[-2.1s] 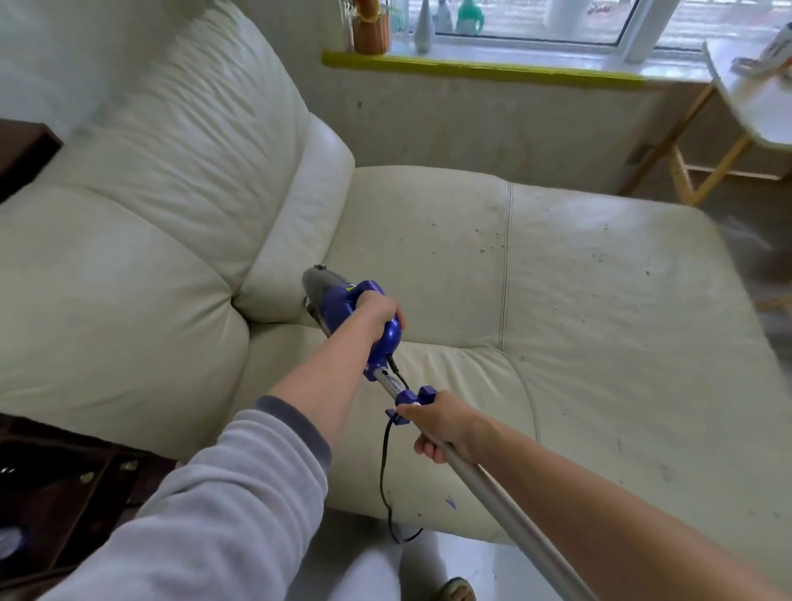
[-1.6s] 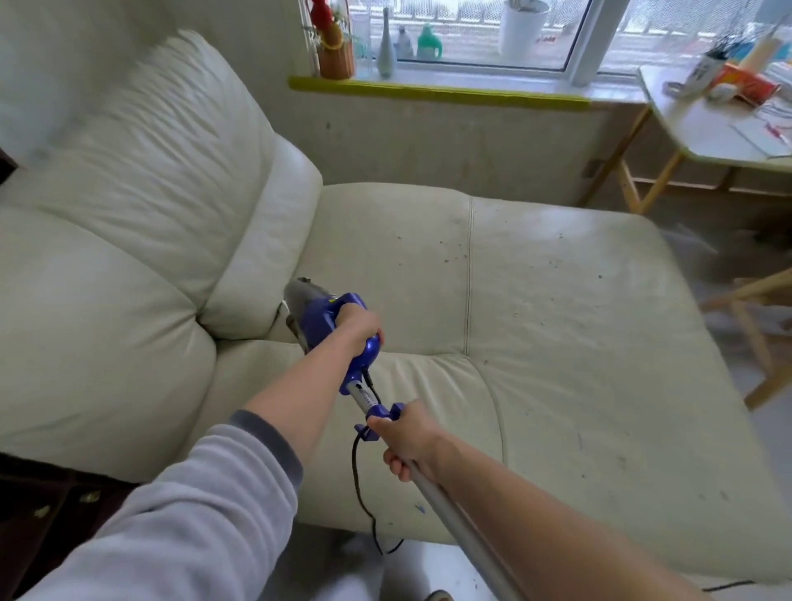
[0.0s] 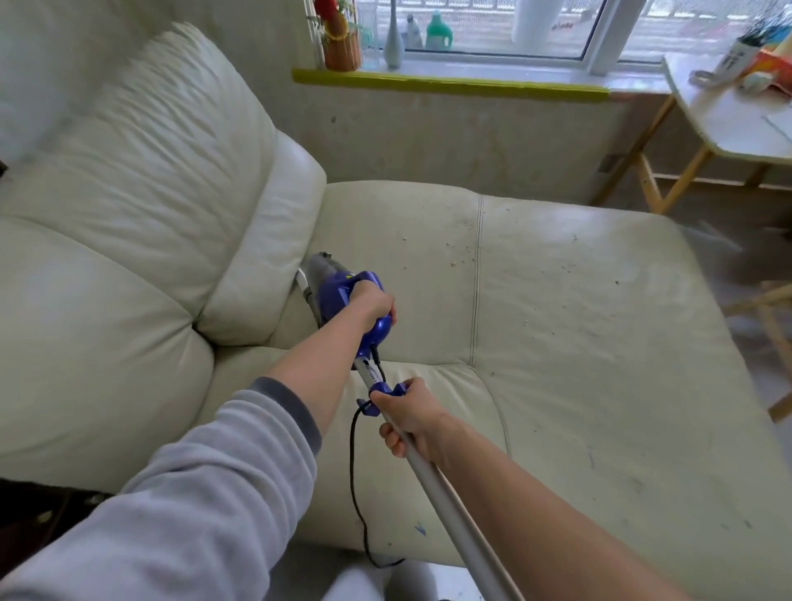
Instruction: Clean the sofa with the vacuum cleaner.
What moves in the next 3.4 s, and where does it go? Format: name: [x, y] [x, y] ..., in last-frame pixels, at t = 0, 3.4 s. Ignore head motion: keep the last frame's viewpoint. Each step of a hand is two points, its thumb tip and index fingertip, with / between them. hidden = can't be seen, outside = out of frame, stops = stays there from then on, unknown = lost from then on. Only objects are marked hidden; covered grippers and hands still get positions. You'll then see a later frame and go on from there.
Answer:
blue stick vacuum cleaner: [350, 312] [348, 212]
left hand: [381, 306]/[392, 322] [378, 205]/[352, 203]
right hand: [378, 395]/[394, 389] [367, 269]/[362, 266]

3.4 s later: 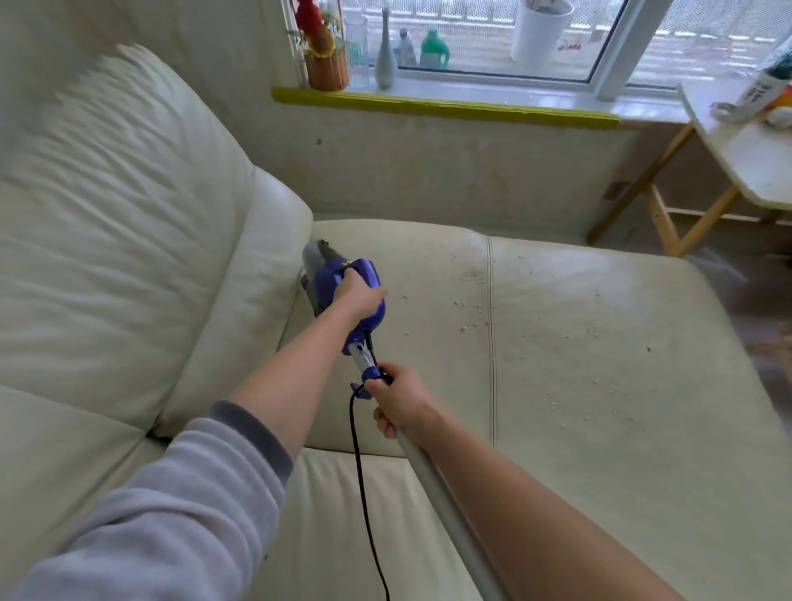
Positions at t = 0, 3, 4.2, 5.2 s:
blue stick vacuum cleaner: [345, 299] [357, 265] [384, 339] [413, 452]
left hand: [382, 284]/[348, 276] [371, 315]/[375, 321] [419, 390]/[420, 387] [438, 449]/[445, 458]
right hand: [374, 389]/[366, 378] [393, 347]/[395, 353] [462, 461]/[459, 465] [524, 550]/[547, 503]

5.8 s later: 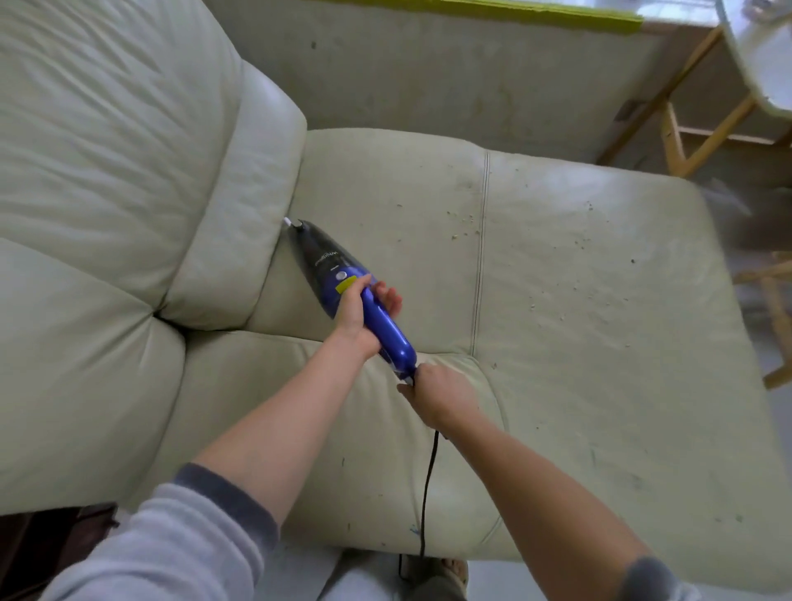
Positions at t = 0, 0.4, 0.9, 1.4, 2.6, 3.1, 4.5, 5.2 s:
blue stick vacuum cleaner: [360, 305] [379, 321] [445, 397] [380, 454] [357, 584] outside [480, 471] [511, 528]
left hand: [377, 278]/[377, 288] [404, 299]/[394, 311] [462, 358]/[463, 382] [382, 411]/[376, 444] [309, 585]/[337, 581] outside [457, 468]/[460, 476] [493, 532]/[501, 559]
right hand: [403, 380]/[413, 379] [445, 394]/[441, 379] [513, 449]/[504, 427] [462, 481]/[449, 467] [466, 577]/[442, 554] outside [566, 481]/[539, 463] [595, 533]/[568, 507]

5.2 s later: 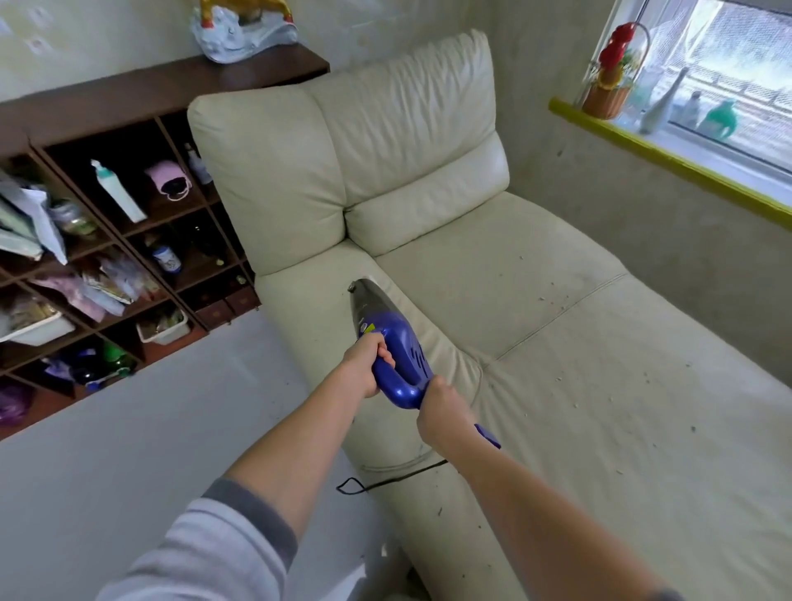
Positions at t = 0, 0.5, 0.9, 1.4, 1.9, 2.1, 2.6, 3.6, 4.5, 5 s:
blue stick vacuum cleaner: [396, 353] [339, 390] [299, 421] [300, 442] [397, 419] [440, 411] [478, 384] [391, 422] [341, 457] [439, 438]
left hand: [387, 349]/[379, 348] [332, 378]/[323, 381] [296, 397]/[283, 402] [304, 416]/[297, 423] [403, 399]/[410, 410] [448, 399]/[457, 402] [477, 367]/[490, 370] [397, 378]/[396, 396] [337, 390]/[346, 424] [445, 371]/[451, 401]
right hand: [434, 410]/[435, 394] [372, 457]/[378, 437] [331, 496]/[337, 482] [341, 546]/[341, 535] [427, 502]/[432, 488] [465, 489]/[470, 477] [500, 456]/[501, 450] [413, 500]/[419, 493] [367, 536]/[376, 535] [457, 522]/[464, 513]

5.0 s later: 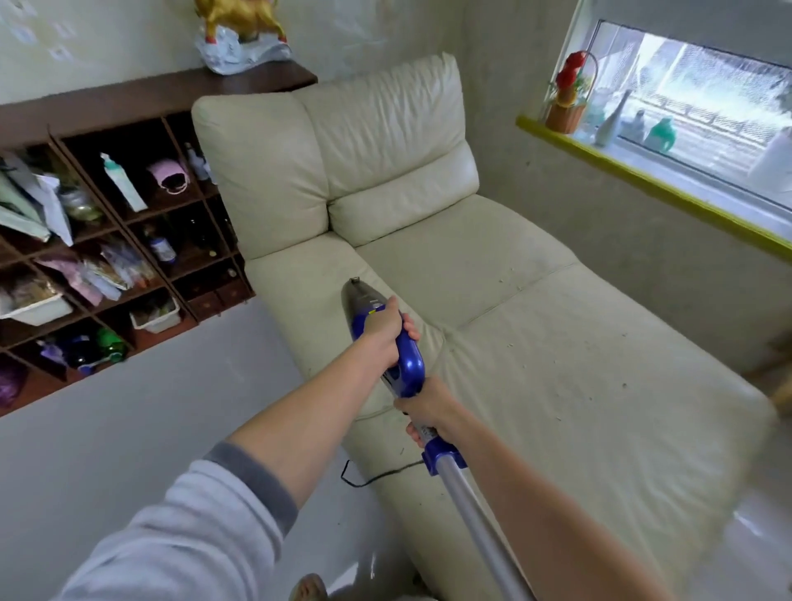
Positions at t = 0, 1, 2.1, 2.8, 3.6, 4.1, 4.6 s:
blue stick vacuum cleaner: [391, 346] [420, 321] [405, 323] [398, 370] [490, 383] [402, 400] [323, 428]
left hand: [398, 298]/[400, 316] [392, 290]/[405, 302] [389, 291]/[412, 322] [373, 334]/[404, 370] [472, 339]/[495, 385] [381, 353]/[404, 399] [296, 383]/[326, 432]
right hand: [402, 406]/[409, 404] [423, 335]/[422, 336] [405, 291]/[409, 311] [389, 337]/[398, 356] [491, 345]/[497, 368] [397, 360]/[402, 384] [311, 404]/[317, 421]

